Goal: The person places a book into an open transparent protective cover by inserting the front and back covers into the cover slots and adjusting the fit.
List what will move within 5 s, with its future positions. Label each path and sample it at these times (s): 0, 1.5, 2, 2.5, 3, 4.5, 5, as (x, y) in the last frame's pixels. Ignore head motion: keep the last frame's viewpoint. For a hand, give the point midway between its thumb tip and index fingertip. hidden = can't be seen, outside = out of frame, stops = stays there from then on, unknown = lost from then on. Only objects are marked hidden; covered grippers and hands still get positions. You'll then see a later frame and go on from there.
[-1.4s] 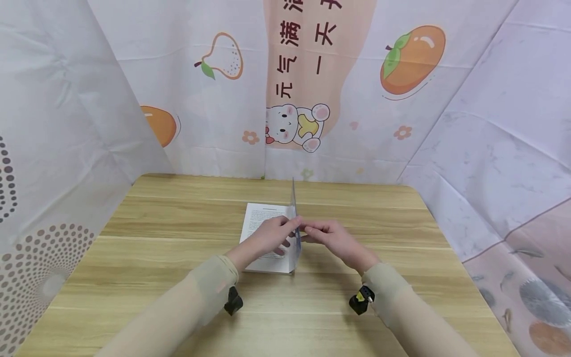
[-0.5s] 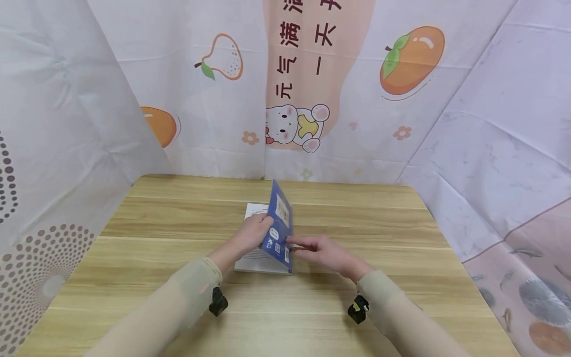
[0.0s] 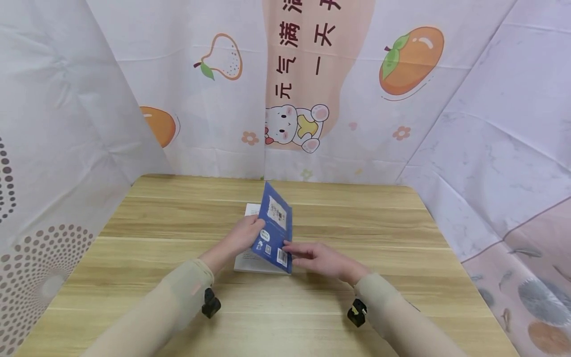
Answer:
left hand: (270, 225) (255, 233) (250, 229) (251, 225) (254, 234) (261, 242) unknown
right hand: (292, 258) (291, 269) (291, 270) (292, 270) (293, 270) (292, 251) (293, 250)

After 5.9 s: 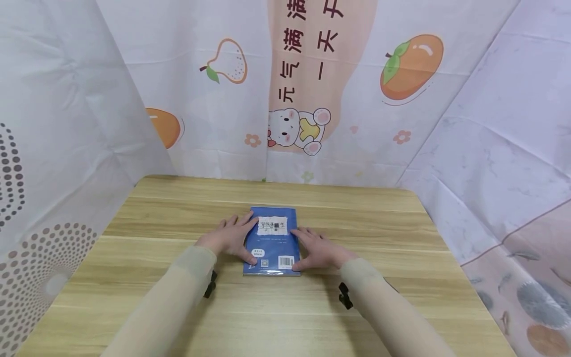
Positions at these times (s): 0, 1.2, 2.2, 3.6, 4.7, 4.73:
blue paperback book in clear cover: (272, 240) (272, 239) (271, 237) (263, 233) (277, 232) (278, 233)
right hand: (296, 249) (300, 233) (304, 224) (294, 212) (293, 203) (294, 203)

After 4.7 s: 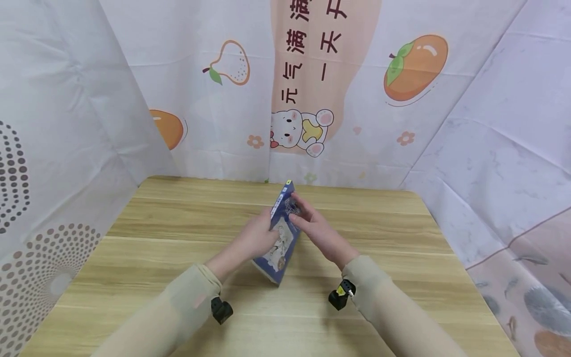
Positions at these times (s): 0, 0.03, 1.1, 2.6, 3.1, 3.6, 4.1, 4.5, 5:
blue paperback book in clear cover: (279, 234) (280, 234) (292, 230) (286, 227) (285, 227) (286, 228) (286, 233) stops
left hand: (281, 223) (282, 223) (290, 225) (270, 222) (269, 224) (270, 224) (273, 229) (274, 231) (275, 245)
right hand: (295, 205) (296, 204) (308, 212) (300, 231) (297, 240) (301, 242) (304, 250) (304, 251) (304, 240)

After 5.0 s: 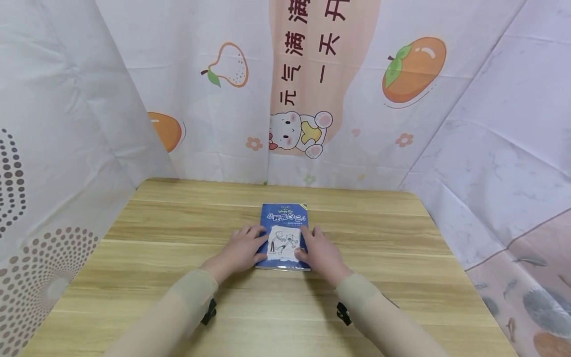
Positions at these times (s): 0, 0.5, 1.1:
left hand: (274, 247) (273, 259) (274, 259)
right hand: (303, 242) (298, 261) (300, 261)

